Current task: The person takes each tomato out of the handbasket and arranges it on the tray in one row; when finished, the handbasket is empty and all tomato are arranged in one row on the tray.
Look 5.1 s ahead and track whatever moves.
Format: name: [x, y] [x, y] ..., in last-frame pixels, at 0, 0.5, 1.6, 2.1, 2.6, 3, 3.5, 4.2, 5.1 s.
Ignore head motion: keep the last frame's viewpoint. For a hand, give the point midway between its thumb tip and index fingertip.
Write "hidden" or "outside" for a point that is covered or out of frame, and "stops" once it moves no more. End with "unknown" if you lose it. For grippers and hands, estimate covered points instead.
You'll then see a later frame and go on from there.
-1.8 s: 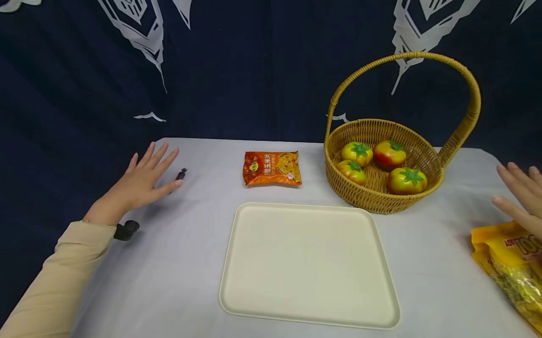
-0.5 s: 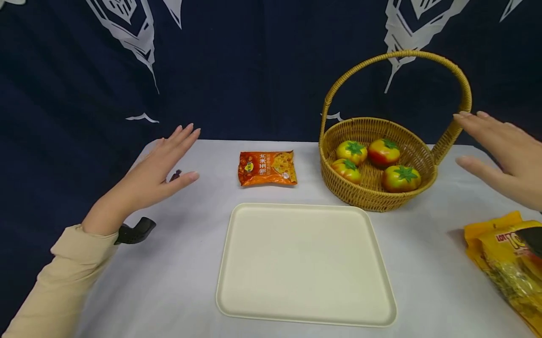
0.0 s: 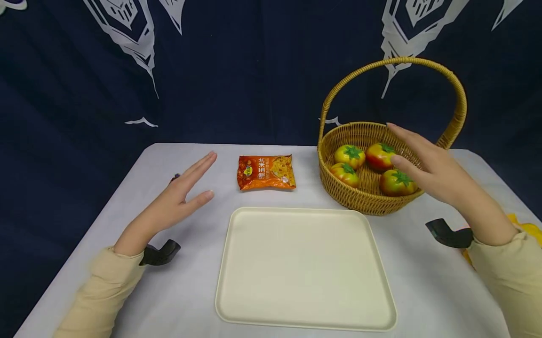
yellow-red tomato: [344, 176] [344, 176] [344, 176] [344, 176] [344, 174] [348, 173] [340, 160] [261, 212] [248, 219]
left hand: [221, 175] [231, 192] [243, 216] stops
right hand: [396, 142] [370, 150] [355, 164] [348, 172] [348, 171] [354, 166] [345, 155] [262, 212] [252, 218]

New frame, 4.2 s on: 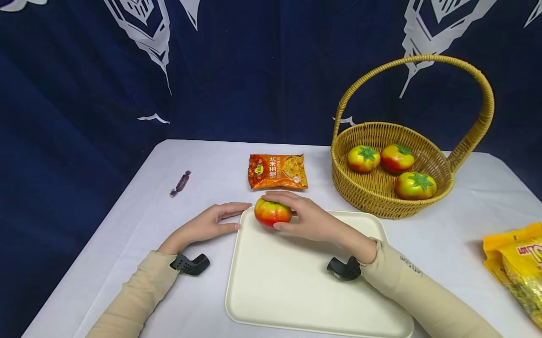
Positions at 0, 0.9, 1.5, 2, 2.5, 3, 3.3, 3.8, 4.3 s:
yellow-red tomato: [273, 212] [259, 218] stops
right hand: [274, 212] [264, 218] [262, 216] [276, 193] [357, 128] [406, 107] [405, 111] [391, 120] [378, 133]

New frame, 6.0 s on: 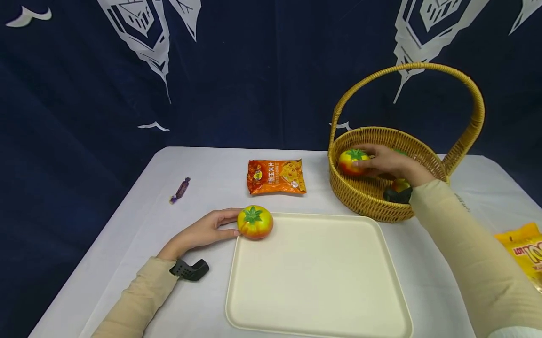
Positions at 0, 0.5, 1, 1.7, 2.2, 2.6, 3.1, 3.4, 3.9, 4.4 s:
yellow-red tomato: [354, 163] [361, 149] [308, 204] [292, 221] stops
right hand: [358, 156] [367, 143] [314, 199] [295, 216] [296, 215] [298, 214] [314, 200] [351, 168] [433, 138] [437, 151]

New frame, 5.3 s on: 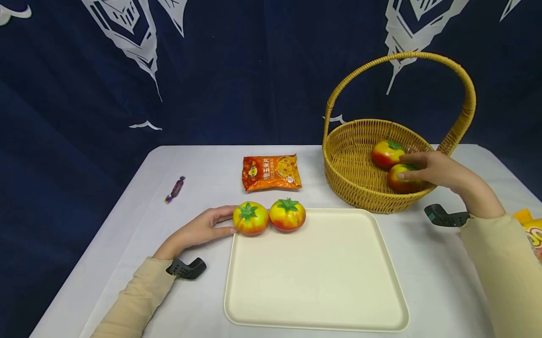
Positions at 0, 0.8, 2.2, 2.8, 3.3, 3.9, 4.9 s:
yellow-red tomato: [406, 178] [400, 183] [361, 173] [330, 212] [326, 215] [325, 217] [326, 221]
right hand: [404, 167] [392, 178] [360, 162] [324, 205] [319, 210] [318, 213] [348, 161]

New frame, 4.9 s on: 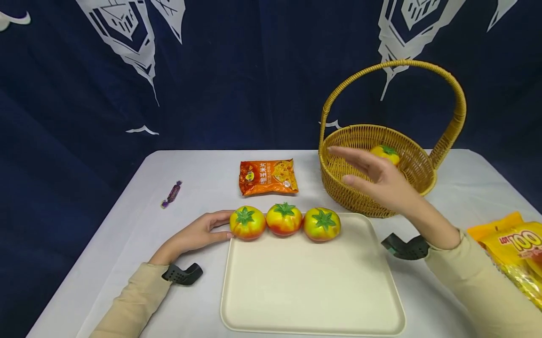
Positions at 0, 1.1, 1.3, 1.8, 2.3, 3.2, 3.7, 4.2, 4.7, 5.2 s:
yellow-red tomato: [384, 157] [384, 157] [384, 157] [384, 157] [384, 157] [377, 164] [382, 153] [373, 177] [365, 216] [363, 223]
right hand: [343, 165] [400, 113] [399, 117] [391, 129] [388, 141] [377, 153] [379, 144] [371, 167] [361, 210] [358, 220]

